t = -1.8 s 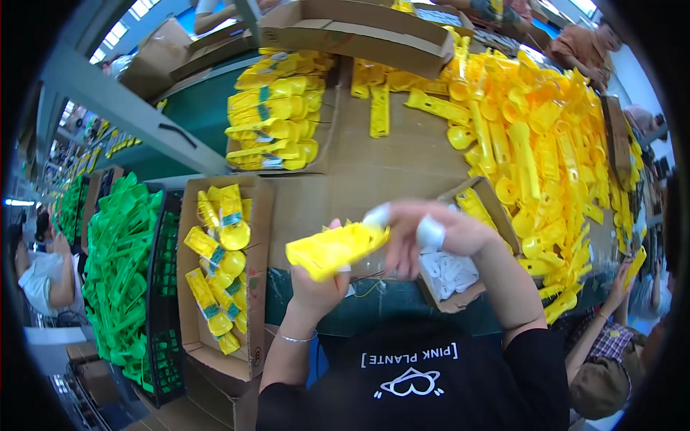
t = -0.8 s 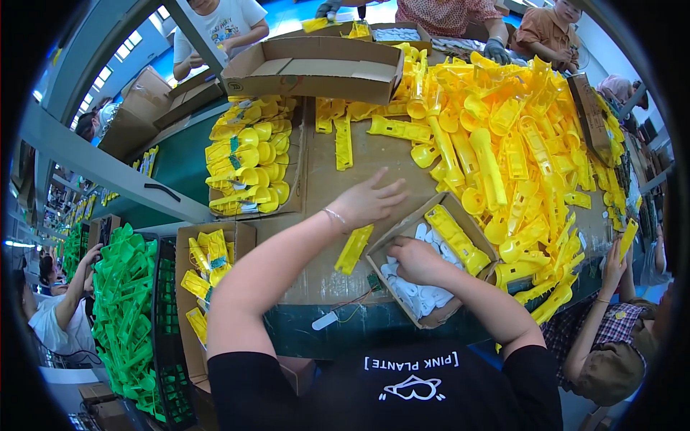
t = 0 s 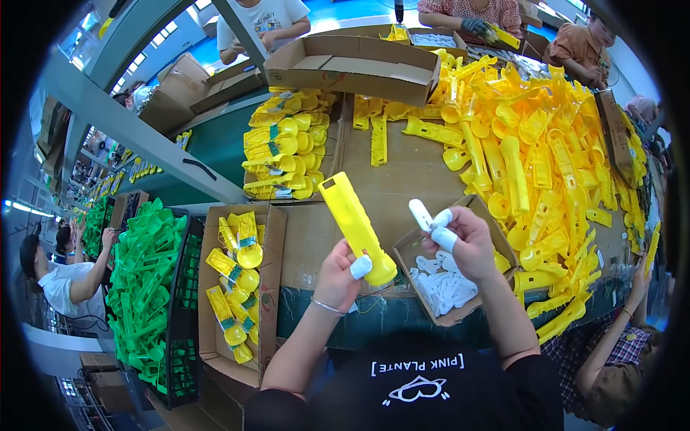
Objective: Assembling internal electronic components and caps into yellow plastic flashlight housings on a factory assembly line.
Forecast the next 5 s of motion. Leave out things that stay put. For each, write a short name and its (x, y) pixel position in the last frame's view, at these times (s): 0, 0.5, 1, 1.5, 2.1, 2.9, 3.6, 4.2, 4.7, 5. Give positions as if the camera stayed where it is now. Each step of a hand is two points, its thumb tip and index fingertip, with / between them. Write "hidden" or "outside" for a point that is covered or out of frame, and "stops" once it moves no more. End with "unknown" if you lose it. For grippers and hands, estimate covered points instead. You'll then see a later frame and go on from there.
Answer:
yellow flashlight housing: (357, 228) (352, 248) (353, 254) (345, 261) (311, 258) (247, 252) (325, 249) (359, 248) (353, 242) (355, 243)
white oval plastic cover: (420, 214) (382, 265) (374, 277) (365, 285) (341, 279) (303, 266) hidden hidden hidden hidden
small green circuit board with wired battery: (399, 276) (399, 276) (399, 276) (399, 276) (391, 272) (374, 264) (358, 282) (355, 281) (355, 274) (359, 278)
left hand: (369, 257)/(367, 234) (368, 279)/(363, 244) (386, 290)/(359, 244) (370, 297)/(347, 256) (334, 287)/(304, 255) (297, 268)/(308, 236) (316, 262)/(363, 239) (331, 268)/(364, 246) (334, 271)/(355, 250) (341, 272)/(358, 252)
right hand: (435, 230)/(437, 222) (386, 268)/(384, 264) (383, 277)/(386, 272) (410, 214)/(404, 192) (404, 273)/(397, 264) (388, 268)/(390, 253) (388, 293)/(388, 289) (375, 301)/(383, 299) (380, 293)/(382, 287) (385, 298)/(377, 281)

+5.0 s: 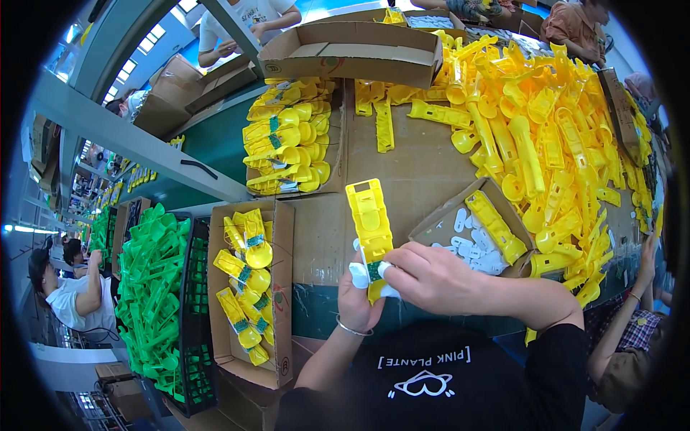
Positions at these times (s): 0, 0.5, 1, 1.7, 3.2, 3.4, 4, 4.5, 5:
yellow flashlight housing: (372, 237) (370, 233) (374, 224) (349, 214) (356, 222) (372, 223) (403, 253) (408, 281) (340, 265)
small green circuit board with wired battery: (375, 272) (374, 270) (384, 260) (373, 238) (375, 255) (383, 258) hidden hidden hidden
left hand: (355, 266)/(372, 244) (358, 270)/(371, 243) (389, 263)/(380, 231) (370, 238)/(364, 212) (403, 262)/(376, 237) (398, 266)/(384, 233) (405, 300)/(402, 256) (381, 314)/(379, 273) (324, 289)/(316, 255)
right hand: (403, 291)/(394, 274) (396, 287)/(395, 272) (408, 265)/(409, 244) (399, 287)/(381, 251) (390, 274)/(403, 255) (409, 249)/(413, 237) (420, 224)/(409, 201) (408, 245)/(396, 223) (422, 243)/(411, 214)

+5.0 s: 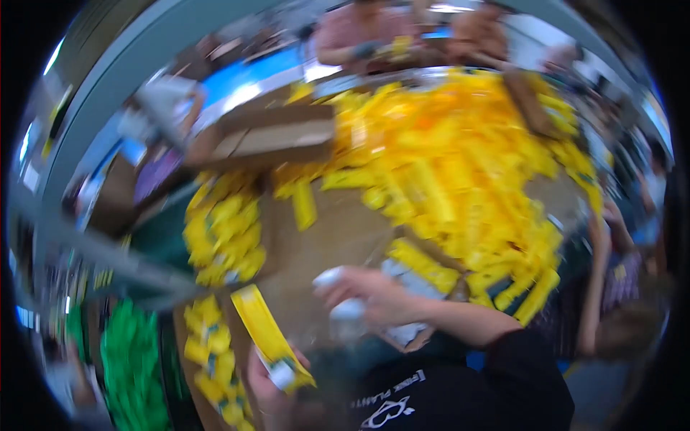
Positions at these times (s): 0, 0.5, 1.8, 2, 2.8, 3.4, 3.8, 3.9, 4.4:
yellow flashlight housing: (270, 337) (195, 373) (208, 340) stops
yellow flashlight housing: (423, 265) (423, 265) (423, 265) (423, 265) (417, 268) (442, 136) hidden hidden hidden
yellow flashlight housing: hidden hidden (489, 319) (489, 319) (489, 319) (489, 319) (489, 319) (487, 329) (509, 246)
bunch of yellow flashlight housings: (520, 282) (520, 282) (520, 282) (520, 282) (520, 247) (515, 201) (536, 205) (545, 206) (511, 234)
left hand: (274, 357)/(264, 331) (200, 374)/(187, 368) (309, 360)/(289, 339) (370, 325)/(354, 301) (410, 273)/(424, 263) (424, 151)/(438, 120) (480, 306)/(516, 284) (466, 344)/(506, 334) (516, 254)/(514, 242)
right hand: (348, 304)/(332, 282) (392, 282)/(387, 271) (400, 330)/(387, 317) (500, 323)/(510, 307) (523, 248)/(544, 240) (526, 206)/(538, 193) (541, 230)/(546, 220) (542, 233)/(547, 223) (528, 269)/(539, 261)

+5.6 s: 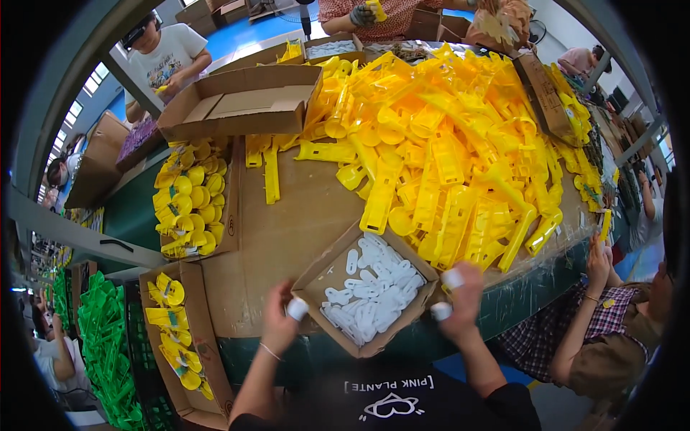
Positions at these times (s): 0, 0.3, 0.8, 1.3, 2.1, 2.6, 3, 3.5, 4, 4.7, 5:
circuit board strip with wired batteries: hidden hidden (470, 81) (462, 65) (244, 231) (227, 305) (212, 372) (279, 332) (280, 329) (260, 324) (262, 327)
left hand: (303, 301)/(289, 276) (311, 295)/(284, 267) (304, 226)/(289, 193) (301, 258)/(293, 234) (238, 258)/(234, 238) (225, 316)/(219, 297) (212, 370)/(201, 359) (270, 331)/(275, 325) (271, 324)/(268, 315) (263, 324)/(262, 321) (265, 331)/(266, 322)
right hand: (433, 300)/(449, 275) (424, 238)/(437, 217) (495, 63)/(501, 73) (475, 78)/(476, 70) (324, 200)/(302, 181) (268, 289)/(254, 281) (271, 365)/(258, 359) (321, 334)/(311, 326) (318, 332)/(310, 326) (310, 320)/(299, 308) (312, 320)/(301, 312)

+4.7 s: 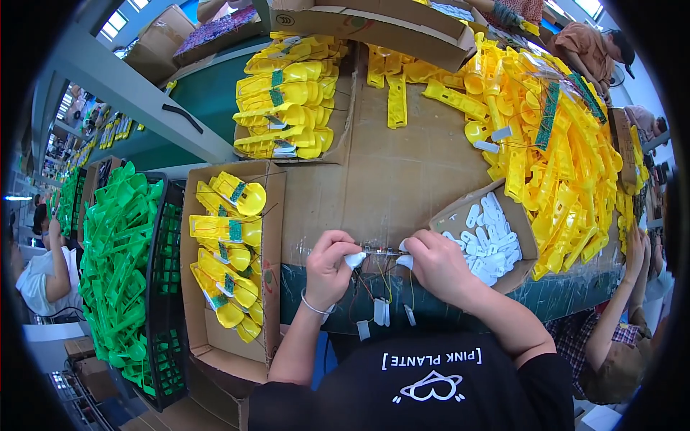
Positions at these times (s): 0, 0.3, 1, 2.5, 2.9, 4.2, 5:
circuit board strip with wired batteries: (379, 252) (381, 256) (386, 247) (358, 263) stops
circuit board strip with wired batteries: (548, 114) (548, 114) (548, 114) hidden (404, 234) (389, 304) (381, 311)
left hand: (355, 255)/(358, 250) (355, 263)/(364, 252) (364, 244)/(365, 230) (235, 181)/(191, 158) (354, 275)/(347, 261) (345, 326)/(350, 318) (350, 326)/(367, 303)
right hand: (414, 259)/(409, 244) (415, 261)/(408, 248) (405, 262)/(407, 251) (558, 231)/(528, 171) (447, 235)/(441, 219) (422, 292)/(409, 274) (416, 310)/(410, 301)

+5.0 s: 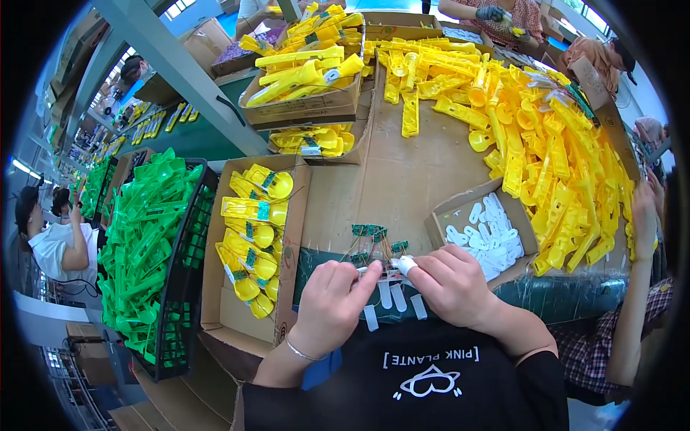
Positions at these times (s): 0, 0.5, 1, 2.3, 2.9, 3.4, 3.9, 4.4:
circuit board strip with wired batteries: (386, 272) (385, 236) (388, 234) (405, 238) (382, 239) (383, 234) (381, 229) (377, 219)
circuit board strip with wired batteries: (578, 101) (578, 101) (578, 101) (578, 101) (578, 101) (568, 90) (510, 132) (438, 229)
left hand: (358, 291)/(374, 266) (366, 237)/(367, 228) (377, 225)/(376, 215) (388, 232)/(391, 216) (368, 235)/(366, 217) (369, 227)/(368, 214) (449, 169)/(459, 137) (390, 246)/(420, 218)
right hand: (418, 279)/(412, 268) (412, 242)/(409, 232) (405, 236)/(405, 226) (423, 243)/(424, 234) (467, 170)/(467, 163) (579, 108)/(580, 106) (542, 149)/(539, 136) (472, 239)/(473, 231)

